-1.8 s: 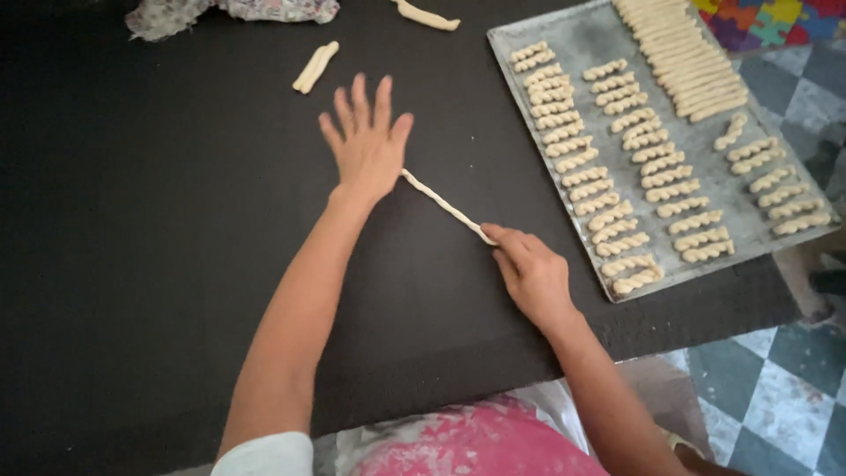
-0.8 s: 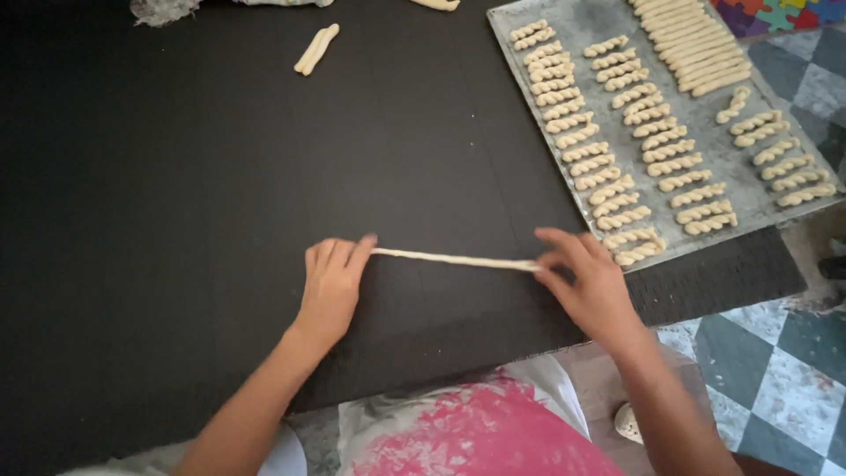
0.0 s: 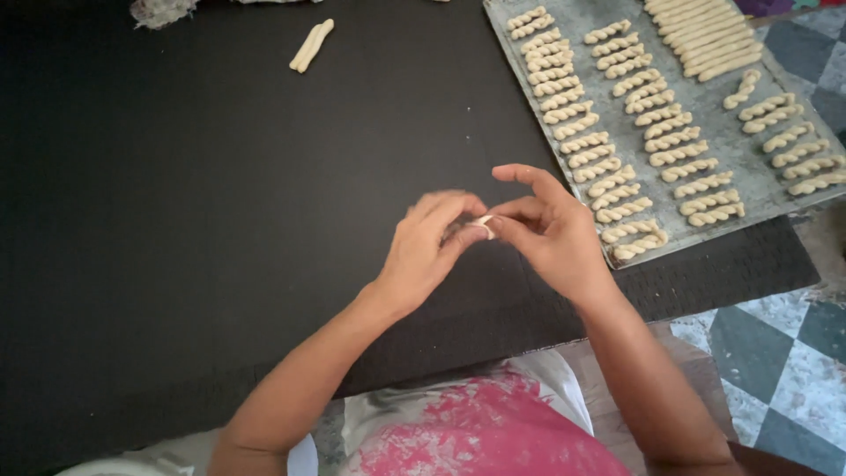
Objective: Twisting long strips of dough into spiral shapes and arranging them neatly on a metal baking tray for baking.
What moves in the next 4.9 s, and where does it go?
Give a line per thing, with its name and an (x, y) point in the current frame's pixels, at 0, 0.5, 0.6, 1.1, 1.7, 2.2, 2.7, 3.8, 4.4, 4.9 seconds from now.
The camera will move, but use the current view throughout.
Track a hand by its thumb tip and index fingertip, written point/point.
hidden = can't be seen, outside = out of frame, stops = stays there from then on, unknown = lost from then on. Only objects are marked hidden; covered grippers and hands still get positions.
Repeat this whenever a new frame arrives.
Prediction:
twisted dough strand: (481, 226) (518, 227) (536, 227) (615, 39) (601, 19) stops
pale dough strip: (730, 66) (730, 66) (730, 66) (730, 66) (730, 66) (730, 66) (730, 66) (594, 112) (399, 237) (349, 221)
left hand: (486, 227)/(482, 212) (514, 223)/(522, 206) (533, 219)/(538, 200) (583, 55)/(570, 62) (595, 23)/(600, 3) (727, 112)/(730, 88) (742, 90)/(745, 85) (530, 107)/(545, 105) (258, 262)/(259, 249) (196, 257)/(194, 248)
right hand: (495, 224)/(497, 172) (521, 213)/(517, 198) (541, 211)/(529, 206) (648, 35)/(653, 32) (671, 6)/(668, 1) (739, 82)/(748, 77) (768, 80)/(785, 82) (650, 77)/(636, 73) (565, 215)/(563, 215) (511, 176)/(510, 186)

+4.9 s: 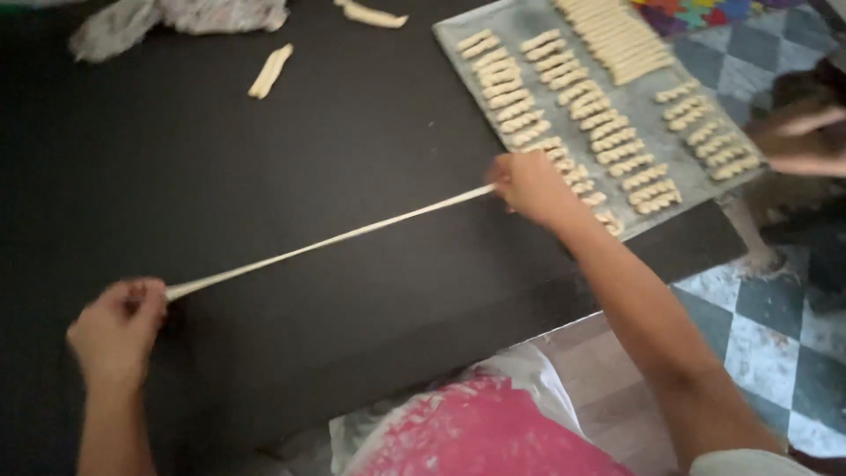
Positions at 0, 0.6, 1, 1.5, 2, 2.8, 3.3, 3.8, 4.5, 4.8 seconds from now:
pale dough strip: (330, 241) (367, 231) (426, 212) (420, 195) (415, 216) (411, 258) (410, 207) (408, 248) (420, 223) (417, 217)
left hand: (169, 293)/(166, 284) (302, 217)/(311, 211) (428, 193)/(420, 181) (356, 183)/(358, 176) (331, 177)/(330, 159) (323, 254)/(332, 237) (375, 135)/(353, 106) (333, 285)/(329, 253) (413, 222)/(413, 218) (418, 219)/(412, 219)
right hand: (485, 183)/(485, 192) (429, 187)/(413, 179) (431, 178)/(431, 179) (484, 201)/(472, 197) (495, 227)/(490, 207) (488, 274)/(484, 259) (472, 224)/(456, 213) (484, 240)/(482, 213) (428, 220)/(423, 178) (435, 224)/(443, 199)

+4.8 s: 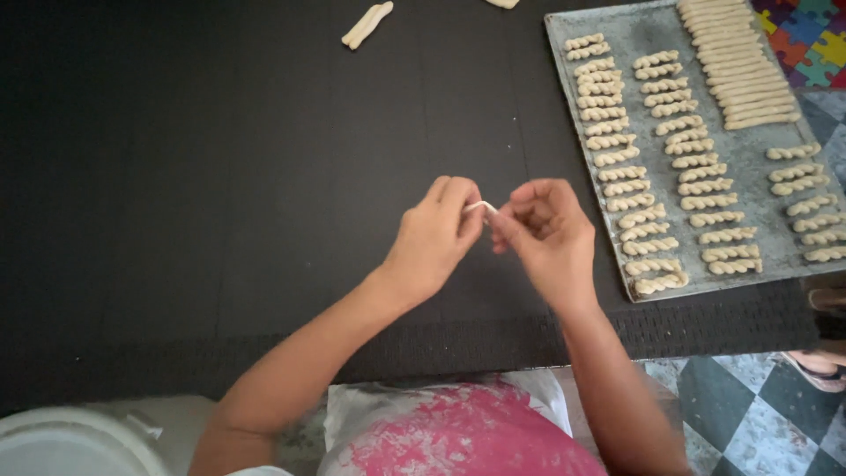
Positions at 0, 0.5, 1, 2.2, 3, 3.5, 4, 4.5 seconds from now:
pale dough strip: (481, 206) (513, 214) (574, 79) (589, 26) stops
pale dough strip: (362, 24) (362, 24) (362, 24) (362, 24) (328, 75) (397, 255) (427, 237) (479, 231)
left hand: (482, 209)/(475, 207) (511, 221)/(511, 204) (539, 79)/(533, 87) (430, 218)/(436, 200) (287, 154)/(309, 134) (257, 288)/(263, 279) (321, 214)/(326, 210) (497, 206)/(487, 195)
right hand: (498, 219)/(514, 195) (542, 202)/(540, 196) (616, 72)/(618, 71) (418, 7)/(410, 1) (348, 17)/(343, 15) (522, 218)/(529, 222) (538, 203)/(535, 194) (512, 201)/(495, 191)

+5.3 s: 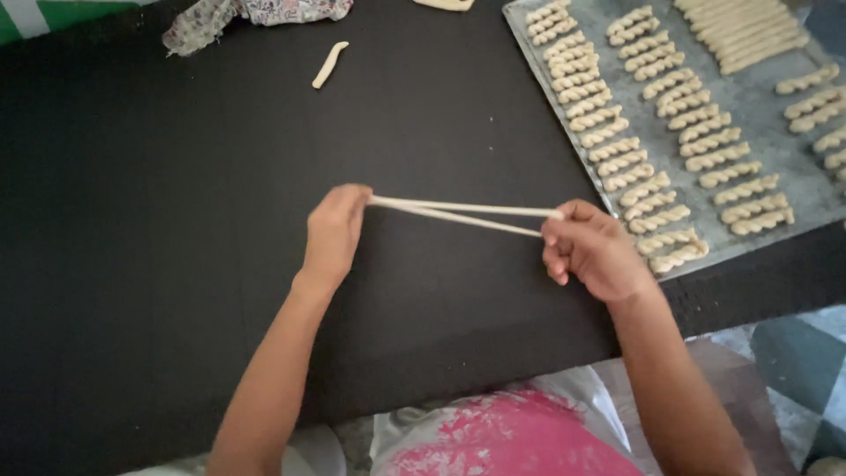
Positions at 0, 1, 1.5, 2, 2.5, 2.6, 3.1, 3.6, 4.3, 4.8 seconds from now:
pale dough strip: (460, 214) (453, 297) (459, 217) (450, 262) (434, 257) (444, 256) (452, 237) (524, 229) (590, 230) (601, 138)
left hand: (365, 199)/(369, 193) (362, 298)/(369, 273) (412, 140)/(384, 113) (373, 289)/(362, 257) (428, 251)/(435, 246) (438, 255)/(446, 249) (456, 240)/(452, 239) (522, 232)/(524, 229) (595, 233)/(610, 202) (577, 135)/(573, 136)
right hand: (555, 222)/(550, 220) (544, 313)/(542, 288) (523, 246)/(514, 219) (544, 254)/(551, 223) (450, 247)/(446, 214) (459, 250)/(458, 215) (480, 253)/(480, 233) (530, 238)/(532, 225) (590, 225)/(595, 214) (631, 118)/(631, 121)

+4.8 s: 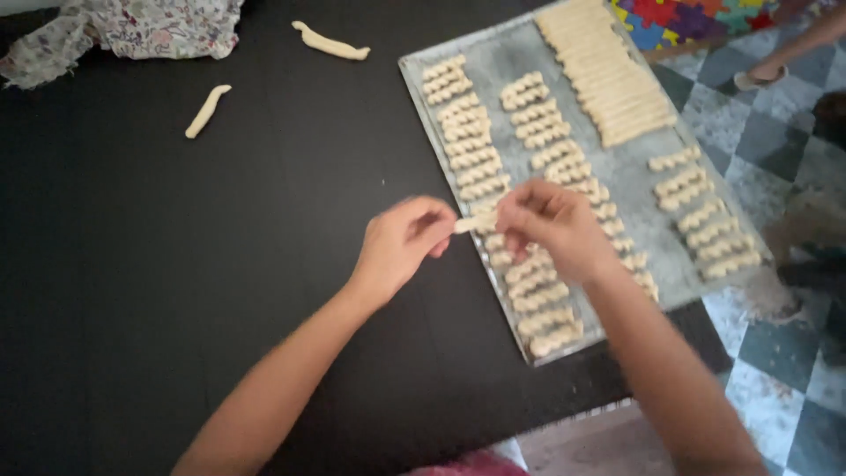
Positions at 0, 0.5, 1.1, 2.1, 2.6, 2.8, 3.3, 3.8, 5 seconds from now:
pale dough strip: (477, 222) (517, 72) (509, 72) stops
pale dough strip: (332, 49) (332, 49) (324, 44) (407, 258) (404, 261) (403, 283) (298, 363) (254, 367) (255, 386)
curved pale dough strip: (325, 41) (325, 41) (318, 35) (400, 239) (405, 235) (413, 229) (400, 185) stops
left hand: (452, 219)/(450, 218) (483, 82)/(494, 80) (312, 356)/(314, 332) (289, 460)/(301, 440) (317, 332)/(317, 303) (394, 255)/(386, 235) (264, 393)/(273, 378) (179, 407)/(180, 386) (261, 349)/(255, 326)
right hand: (503, 206)/(505, 206) (541, 60)/(545, 60) (350, 59)/(356, 46) (394, 209)/(387, 201) (403, 210)/(409, 202) (409, 225)/(417, 216) (414, 182)/(391, 164) (332, 329)/(336, 328) (266, 330)/(272, 337)

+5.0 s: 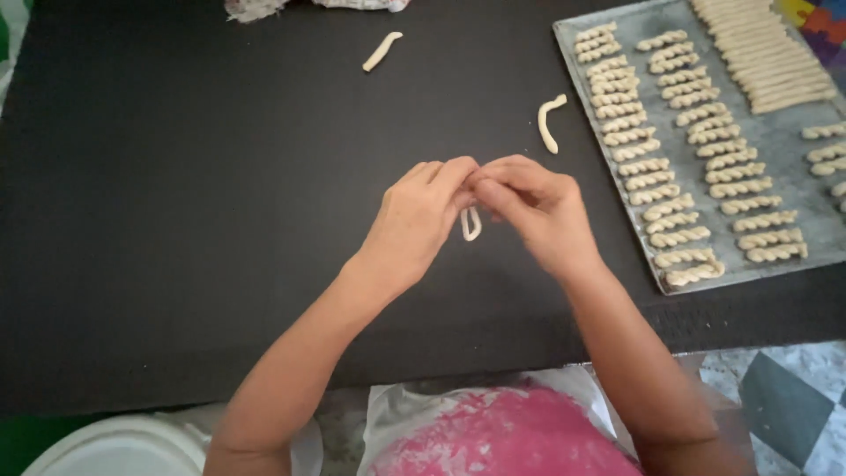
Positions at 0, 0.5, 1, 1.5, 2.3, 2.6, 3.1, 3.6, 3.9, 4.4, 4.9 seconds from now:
pale dough strip: (471, 222) (478, 209) (483, 215) (492, 247) (476, 199) (488, 208) (448, 244) (476, 223) (473, 215) (525, 179) (593, 9)
left hand: (478, 195)/(476, 175) (466, 177)/(470, 176) (389, 193)/(396, 186) (440, 236)/(430, 189) (425, 144)/(420, 120) (440, 174)/(429, 134) (397, 246)/(402, 232) (480, 229)/(477, 212) (476, 218)/(474, 215) (499, 187)/(503, 177) (559, 26)/(562, 27)
right hand: (481, 183)/(480, 193) (499, 211)/(490, 199) (571, 229)/(574, 215) (562, 267)/(569, 234) (534, 229)/(527, 215) (554, 228)/(547, 208) (498, 235)/(498, 205) (487, 224)/(494, 182) (487, 232)/(498, 212) (552, 174)/(555, 168) (620, 4)/(626, 0)

